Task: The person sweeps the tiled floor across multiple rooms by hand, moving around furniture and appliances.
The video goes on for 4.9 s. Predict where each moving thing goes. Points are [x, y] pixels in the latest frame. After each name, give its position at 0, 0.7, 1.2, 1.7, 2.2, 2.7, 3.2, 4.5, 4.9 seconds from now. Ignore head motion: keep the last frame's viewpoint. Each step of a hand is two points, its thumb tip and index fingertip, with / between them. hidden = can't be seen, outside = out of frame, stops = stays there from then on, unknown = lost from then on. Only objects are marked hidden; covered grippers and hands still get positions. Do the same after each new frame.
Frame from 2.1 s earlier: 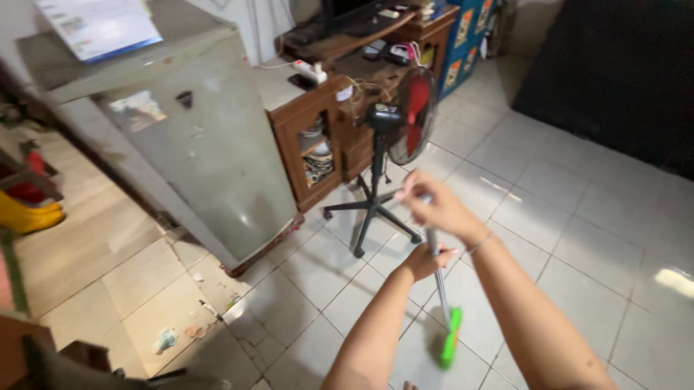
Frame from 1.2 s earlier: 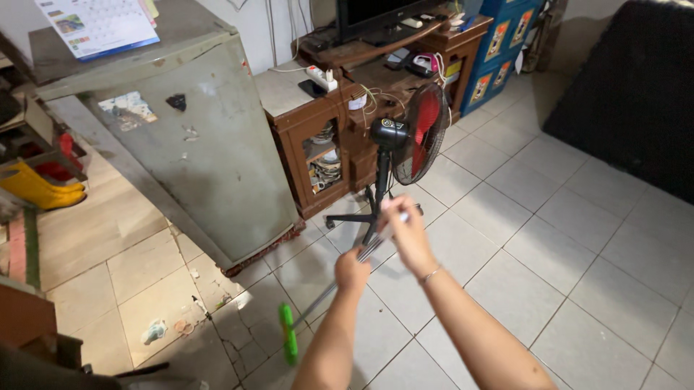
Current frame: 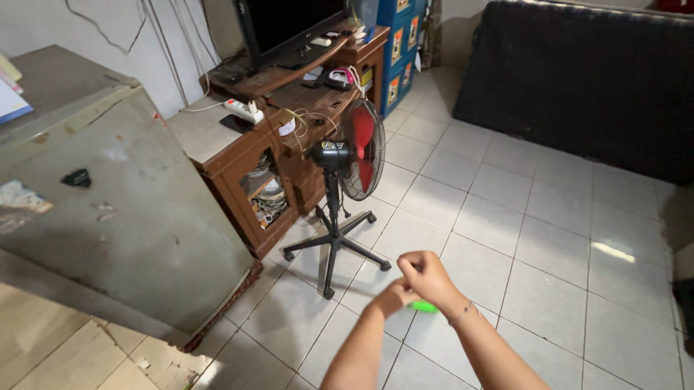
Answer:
green broom with striped handle: [416, 290] [301, 291] [229, 268] [251, 198] [224, 172] [255, 141] [253, 124] [197, 197] [142, 243]
left hand: [423, 293]/[424, 283] [324, 276]/[318, 284] [271, 243]/[268, 249] [267, 203]/[261, 192] [246, 163]/[244, 162] [280, 140]/[276, 144] [280, 126]/[278, 121] [227, 194]/[226, 195] [180, 234]/[178, 240]
right hand: [401, 263]/[413, 274] [287, 224]/[291, 236] [262, 179]/[270, 194] [216, 178]/[226, 184] [208, 109]/[218, 119] [241, 99]/[252, 108] [244, 71]/[258, 80] [174, 175]/[188, 176] [140, 192]/[155, 191]

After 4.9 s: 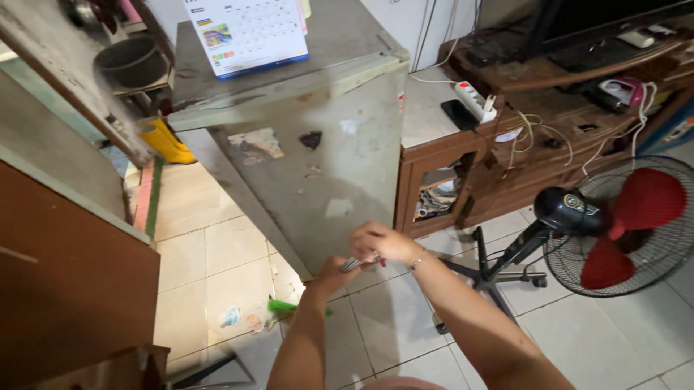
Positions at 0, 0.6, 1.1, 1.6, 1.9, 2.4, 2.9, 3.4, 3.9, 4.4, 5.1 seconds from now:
green broom with striped handle: [329, 280] [380, 301] [282, 302] [214, 299] [212, 306] [166, 283] [155, 312] outside outside outside outside
black and white pen: [266, 307] [266, 307] [266, 307] [266, 307] [266, 307] [133, 262] [211, 250] stops
small orange scrap: [254, 322] [254, 322] [254, 322] [254, 322] [254, 322] [121, 261] [198, 247] stops
small yellow-green wrapper: hidden hidden hidden hidden hidden [112, 265] [169, 241] stops
left hand: [360, 269]/[354, 270] [403, 285]/[394, 285] [312, 291]/[308, 291] [255, 287]/[257, 286] [247, 290]/[243, 291] [209, 273]/[208, 275] [182, 279]/[183, 280] [195, 382]/[184, 388] outside outside outside
right hand: [358, 244]/[373, 252] [352, 252]/[329, 248] [282, 267]/[274, 272] [220, 286]/[212, 294] [192, 274]/[185, 283] [167, 284]/[157, 288] [97, 199]/[96, 215] [186, 382]/[196, 361] outside outside outside

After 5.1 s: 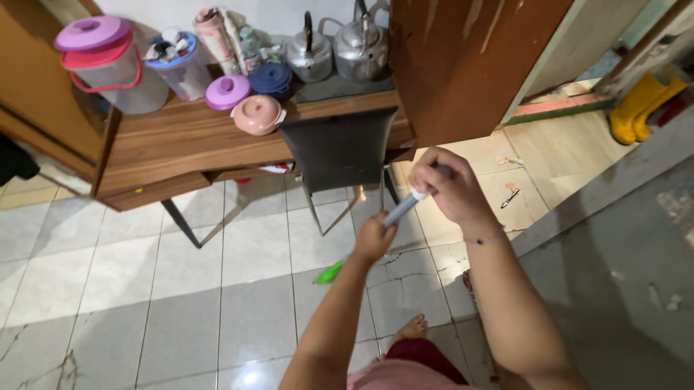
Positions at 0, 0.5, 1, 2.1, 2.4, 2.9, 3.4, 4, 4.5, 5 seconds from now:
green broom with striped handle: [375, 232] [320, 261] [400, 263] [495, 194] [493, 195] [534, 138] [452, 151] [480, 148] [496, 132] [469, 151]
left hand: [394, 224]/[389, 223] [351, 256]/[343, 254] [432, 245]/[420, 245] [510, 204]/[508, 200] [505, 201]/[500, 193] [544, 155]/[539, 152] [469, 170]/[464, 168] [497, 165]/[493, 166] [509, 151]/[508, 150] [478, 166]/[472, 160]
right hand: [421, 169]/[424, 181] [358, 243]/[362, 261] [466, 206]/[476, 229] [541, 126]/[551, 147] [524, 139]/[530, 149] [572, 82]/[577, 93] [514, 98]/[515, 111] [522, 87]/[526, 99] [559, 82]/[571, 92] [493, 117]/[502, 123]

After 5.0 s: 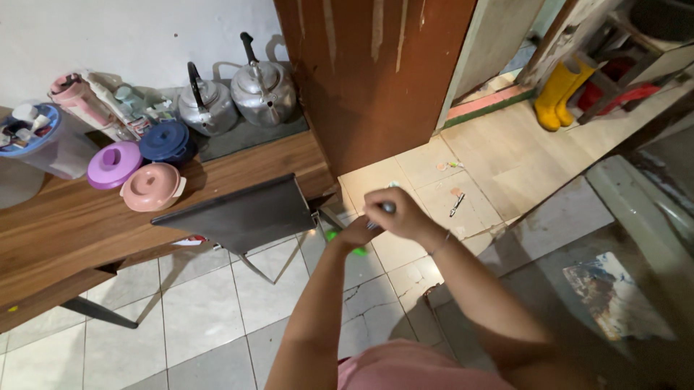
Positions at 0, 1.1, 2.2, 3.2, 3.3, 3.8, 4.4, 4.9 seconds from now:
green broom with striped handle: [364, 227] [427, 195] [387, 36] [360, 65] [364, 62] [355, 57] [367, 59] [361, 77]
left hand: [387, 228]/[384, 216] [449, 200]/[441, 198] [413, 52]/[409, 60] [372, 87]/[368, 88] [379, 80]/[378, 82] [366, 76]/[362, 75] [377, 72]/[372, 72] [370, 96]/[367, 99]
right hand: [368, 209]/[381, 215] [442, 136]/[455, 146] outside [388, 8]/[393, 12] [389, 4]/[396, 10] [380, 6]/[383, 14] outside/[389, 5] [383, 23]/[392, 30]

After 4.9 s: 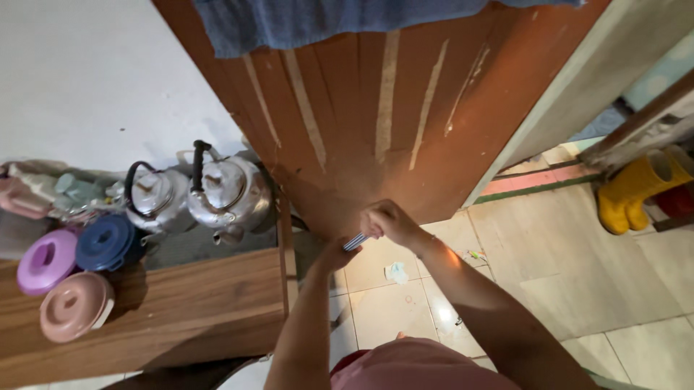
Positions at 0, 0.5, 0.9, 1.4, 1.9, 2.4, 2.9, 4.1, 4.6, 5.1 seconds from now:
green broom with striped handle: [345, 248] [404, 238] [386, 234] [393, 253] [490, 267] [523, 272] [555, 227] [623, 153] [629, 153] [623, 161]
crumpled blue-white paper: [397, 273] [411, 267] [443, 272] [443, 272] [443, 272] [443, 272] [443, 272] hidden [632, 176] [655, 181]
small yellow-green wrapper: [475, 255] [475, 255] [475, 255] [475, 255] [475, 255] [475, 255] hidden [660, 147] [604, 212] [604, 212]
left hand: [362, 247]/[359, 244] [433, 231]/[436, 217] [419, 239]/[413, 234] [422, 261]/[424, 255] [509, 281]/[505, 275] [537, 278]/[537, 282] [562, 247]/[557, 247] [619, 199]/[626, 196] [617, 189]/[618, 193] [616, 209]/[613, 210]
right hand: [373, 213]/[386, 228] [410, 200]/[426, 214] [455, 170]/[446, 178] [453, 201]/[444, 220] [543, 227]/[542, 243] [553, 236]/[561, 262] [678, 165]/[682, 189] [682, 107]/[673, 125] [651, 107]/[648, 118] [680, 115]/[672, 126]

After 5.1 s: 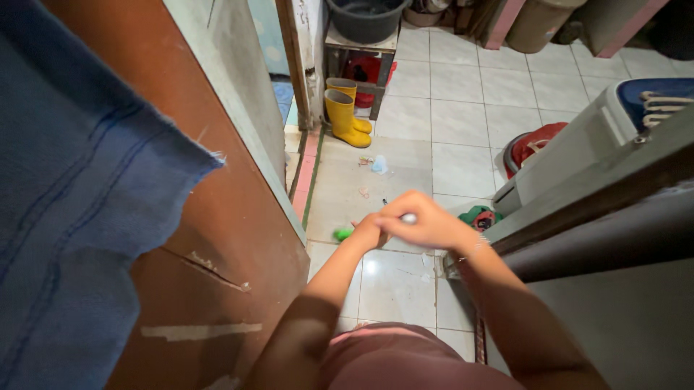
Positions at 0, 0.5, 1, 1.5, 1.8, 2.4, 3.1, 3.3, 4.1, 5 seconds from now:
green broom with striped handle: [373, 227] [381, 222] [390, 238] [358, 214] [395, 235] [406, 244] [475, 259] outside outside outside
left hand: [401, 230]/[399, 228] [406, 227]/[402, 221] [398, 239]/[403, 233] [379, 223]/[383, 217] [403, 234]/[401, 228] [421, 249]/[425, 246] [504, 269]/[506, 264] outside outside outside
right hand: [380, 221]/[384, 226] [396, 212]/[425, 218] [348, 244]/[370, 246] [373, 213]/[393, 225] [376, 216]/[392, 230] [425, 222]/[440, 232] [621, 282]/[621, 268] outside outside outside

